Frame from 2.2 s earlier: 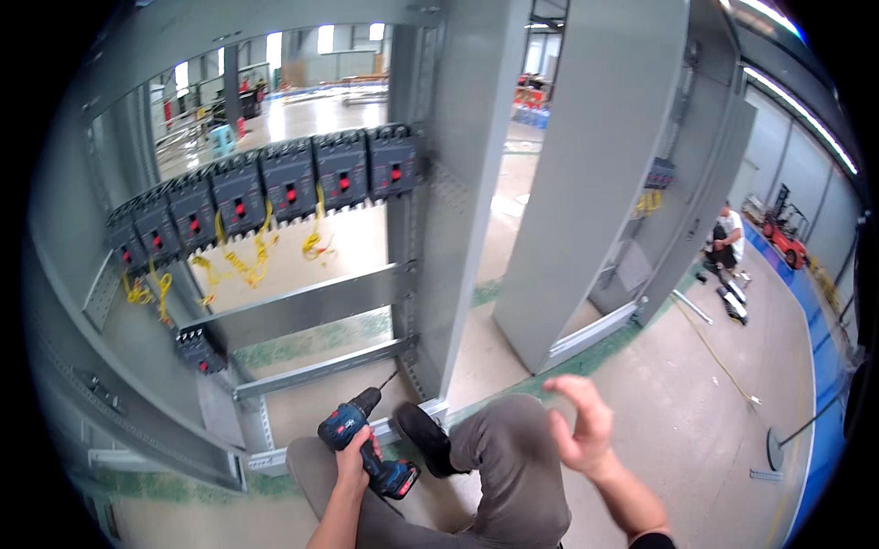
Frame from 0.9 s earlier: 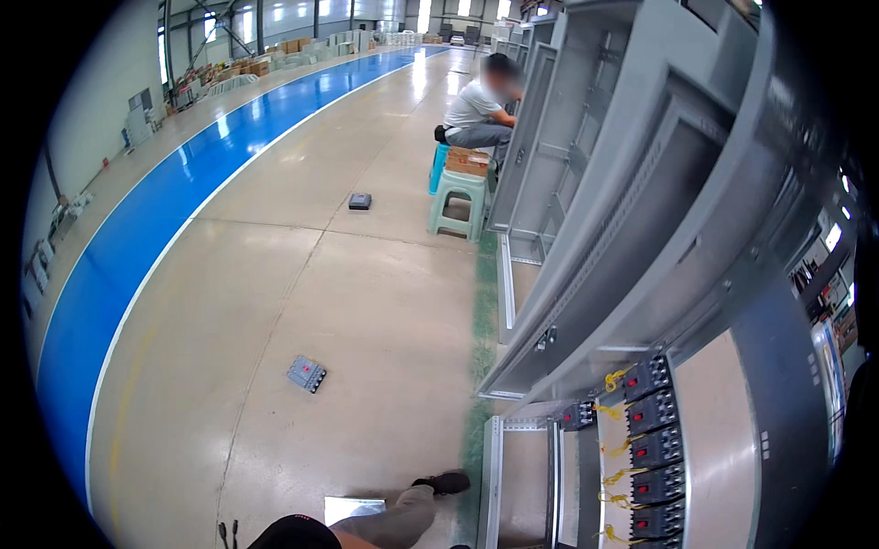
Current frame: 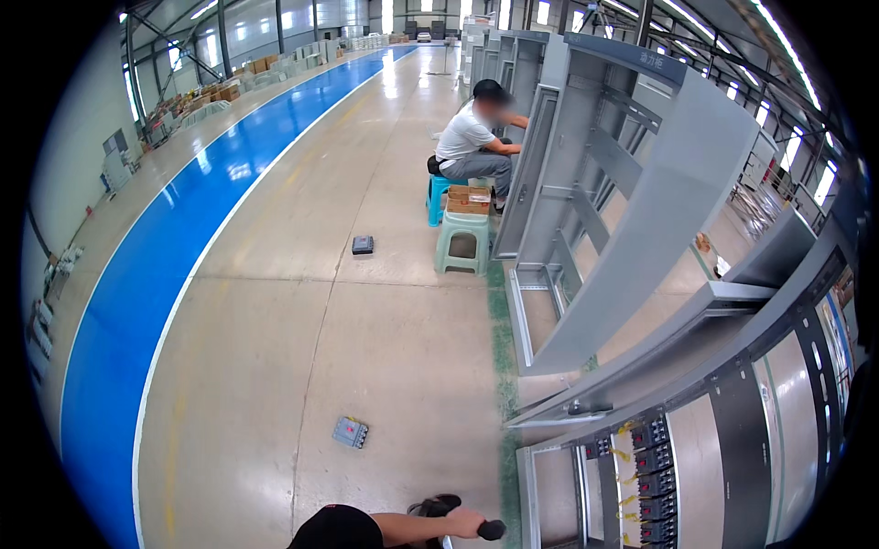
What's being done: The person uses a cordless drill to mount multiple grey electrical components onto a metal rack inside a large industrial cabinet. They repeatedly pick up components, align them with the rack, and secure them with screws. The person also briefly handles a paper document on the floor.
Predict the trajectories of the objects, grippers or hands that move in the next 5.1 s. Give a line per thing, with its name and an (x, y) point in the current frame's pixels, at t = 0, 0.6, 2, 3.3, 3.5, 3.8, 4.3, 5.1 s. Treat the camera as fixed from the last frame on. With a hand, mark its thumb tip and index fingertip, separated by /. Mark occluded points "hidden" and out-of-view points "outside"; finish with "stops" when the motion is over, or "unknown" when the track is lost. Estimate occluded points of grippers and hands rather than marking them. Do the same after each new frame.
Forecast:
blue cordless drill: (489, 530) (390, 523) outside hidden hidden hidden hidden hidden
left hand: (476, 536)/(478, 529) (380, 534)/(371, 521) outside unknown

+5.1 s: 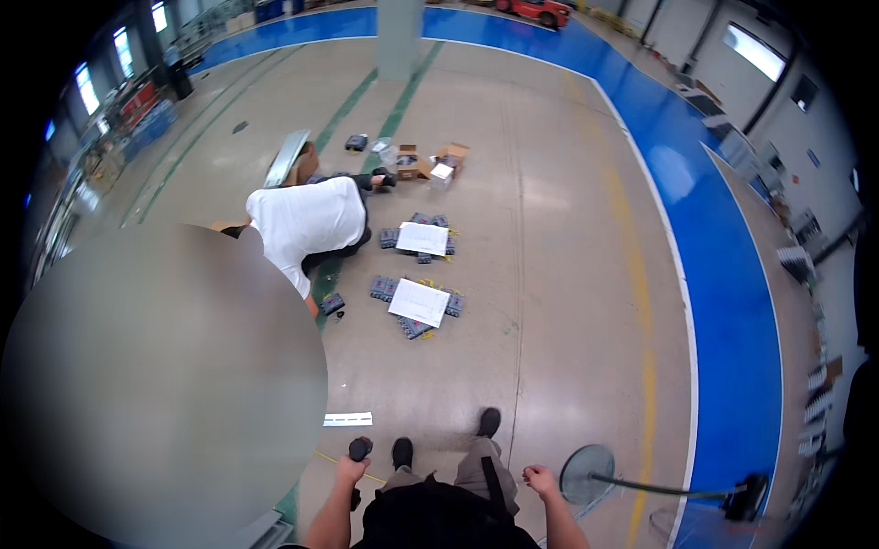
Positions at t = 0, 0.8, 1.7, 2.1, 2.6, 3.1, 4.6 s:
blue cordless drill: (360, 450) (485, 429) (579, 367) (545, 388) (458, 379) (448, 372) (451, 373)
white printed paper document: (419, 302) (419, 302) (419, 302) (419, 302) (419, 302) (421, 299) (437, 271)
left hand: (369, 462)/(358, 463) (501, 424)/(500, 435) (579, 355)/(587, 359) (554, 380)/(553, 391) (472, 381)/(461, 388) (458, 378)/(448, 383) (409, 341)/(402, 350)
right hand: (525, 468)/(522, 471) (513, 282)/(515, 286) (502, 264)/(504, 265) (488, 316)/(488, 317) (434, 303)/(433, 304) (414, 279)/(415, 279) (457, 262)/(454, 258)

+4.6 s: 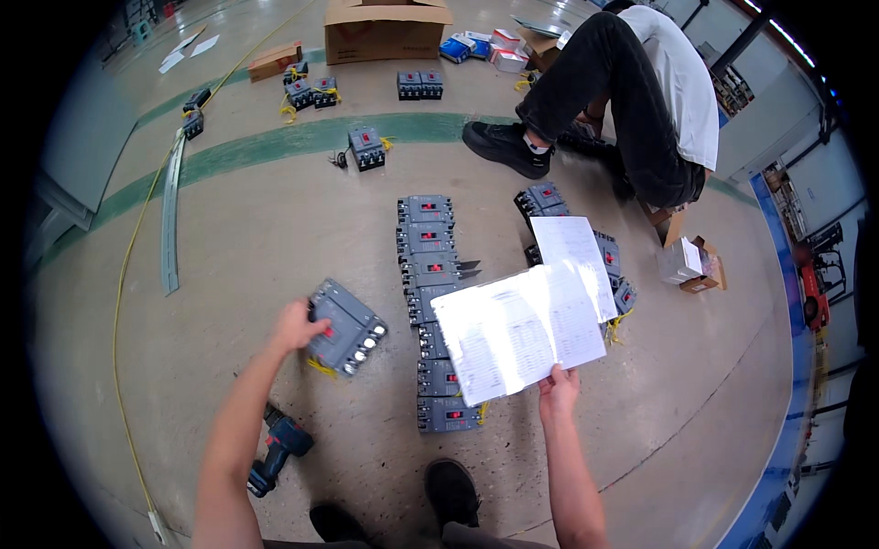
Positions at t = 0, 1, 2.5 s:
blue cordless drill: (284, 439) (281, 419) hidden
white printed paper document: (519, 331) (455, 322) hidden
large grey circuit breaker: (342, 328) (254, 294) hidden
left hand: (328, 324)/(308, 316) (264, 451)/(258, 447) unknown

